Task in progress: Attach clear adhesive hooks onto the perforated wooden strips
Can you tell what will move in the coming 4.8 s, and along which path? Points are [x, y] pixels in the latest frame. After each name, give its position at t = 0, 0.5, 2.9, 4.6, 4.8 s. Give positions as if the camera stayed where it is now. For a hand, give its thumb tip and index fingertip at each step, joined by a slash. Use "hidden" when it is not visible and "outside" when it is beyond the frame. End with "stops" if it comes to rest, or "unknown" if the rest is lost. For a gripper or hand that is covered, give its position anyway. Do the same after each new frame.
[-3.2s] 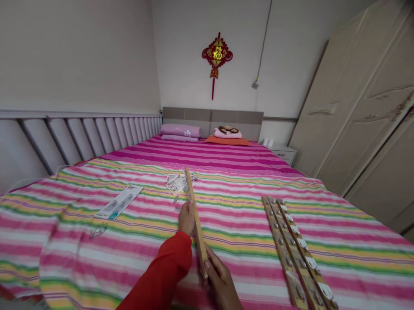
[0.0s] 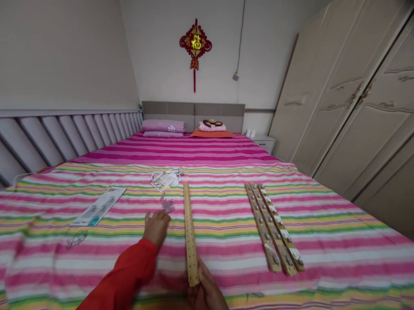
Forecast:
perforated wooden strip: [190, 231] [183, 223] stops
perforated wooden strip: [260, 224] [260, 224] [165, 193] [187, 230] [199, 223]
left hand: [166, 223]/[173, 222] [186, 236]/[190, 225] [164, 204]/[169, 210] [146, 191]/[150, 194] [162, 203]/[164, 199]

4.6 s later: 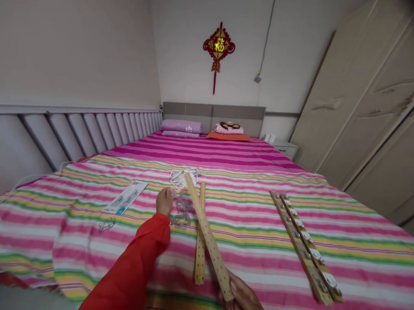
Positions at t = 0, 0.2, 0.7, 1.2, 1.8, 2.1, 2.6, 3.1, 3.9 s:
perforated wooden strip: [206, 231] [220, 226] [210, 225] stops
perforated wooden strip: [295, 239] [295, 239] [295, 239] [303, 242] [295, 246] [269, 237] [197, 199] [185, 199] [198, 218]
left hand: [169, 187]/[172, 191] [184, 201]/[185, 197] [213, 240]/[212, 223] [209, 236]/[211, 224] [209, 237]/[211, 225] [212, 235]/[211, 226] [202, 220]/[199, 216] [176, 196]/[181, 201] [182, 187]/[185, 194]
right hand: [231, 282]/[221, 268] [231, 270]/[225, 261] [216, 261]/[207, 270] [334, 303]/[322, 305] [315, 300]/[309, 292] [280, 286]/[273, 274] [201, 237]/[199, 226] [193, 235]/[191, 224] [212, 259]/[206, 245]

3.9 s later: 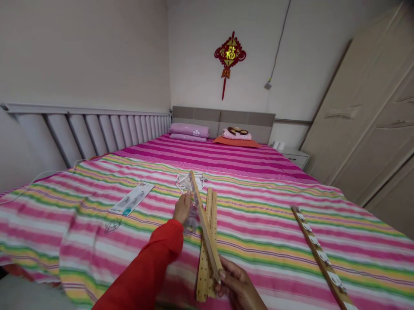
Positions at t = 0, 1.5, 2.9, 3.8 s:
perforated wooden strip: [204, 226] [231, 241] [242, 245] [236, 244]
perforated wooden strip: [319, 254] [319, 254] [327, 260] [207, 208]
left hand: [189, 191]/[192, 199] [182, 190]/[184, 194] [224, 255]/[224, 237] [218, 227]/[215, 224]
right hand: [220, 273]/[213, 256] [242, 306]/[231, 283] [359, 309]/outside [217, 243]/[210, 240]

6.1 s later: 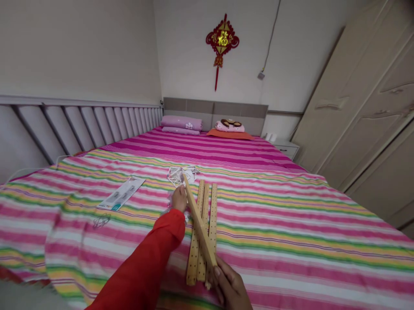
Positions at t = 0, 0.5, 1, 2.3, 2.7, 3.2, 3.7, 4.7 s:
perforated wooden strip: [197, 222] [205, 231] hidden [226, 231] stops
right hand: [216, 267]/[208, 254] [226, 284]/[220, 266] unknown

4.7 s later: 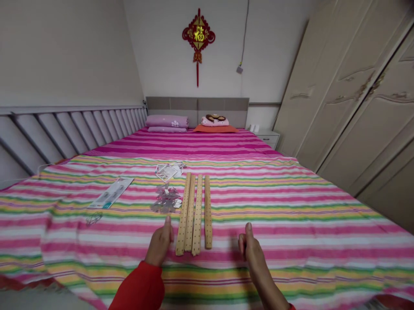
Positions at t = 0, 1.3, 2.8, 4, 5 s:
adhesive hook with white backing: hidden [177, 202] [216, 247] [211, 236] [209, 236]
left hand: [170, 218]/[169, 239] [177, 204]/[175, 205] [214, 247]/[217, 255] [203, 246]/[205, 238] [206, 249]/[208, 235]
right hand: [248, 223]/[245, 252] [219, 235]/[222, 257] [215, 237]/[215, 240] [212, 232]/[213, 231] [210, 229]/[212, 229]

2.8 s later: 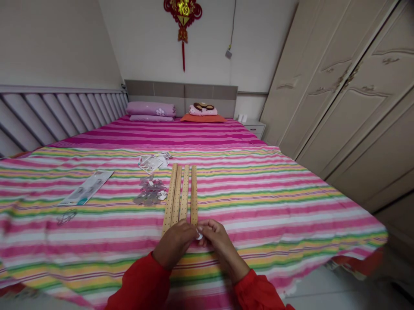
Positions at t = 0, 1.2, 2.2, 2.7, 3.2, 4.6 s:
adhesive hook with white backing: [199, 234] [196, 225] stops
left hand: [197, 234]/[201, 241] [188, 234]/[190, 227] [192, 236]/[193, 223] [193, 234]/[194, 223] [193, 232]/[195, 221] [159, 195]/[158, 197]
right hand: [199, 225]/[199, 228] [197, 221]/[199, 219] [195, 218]/[198, 218] [196, 217]/[199, 220] [194, 218]/[200, 220] [201, 213]/[202, 222]

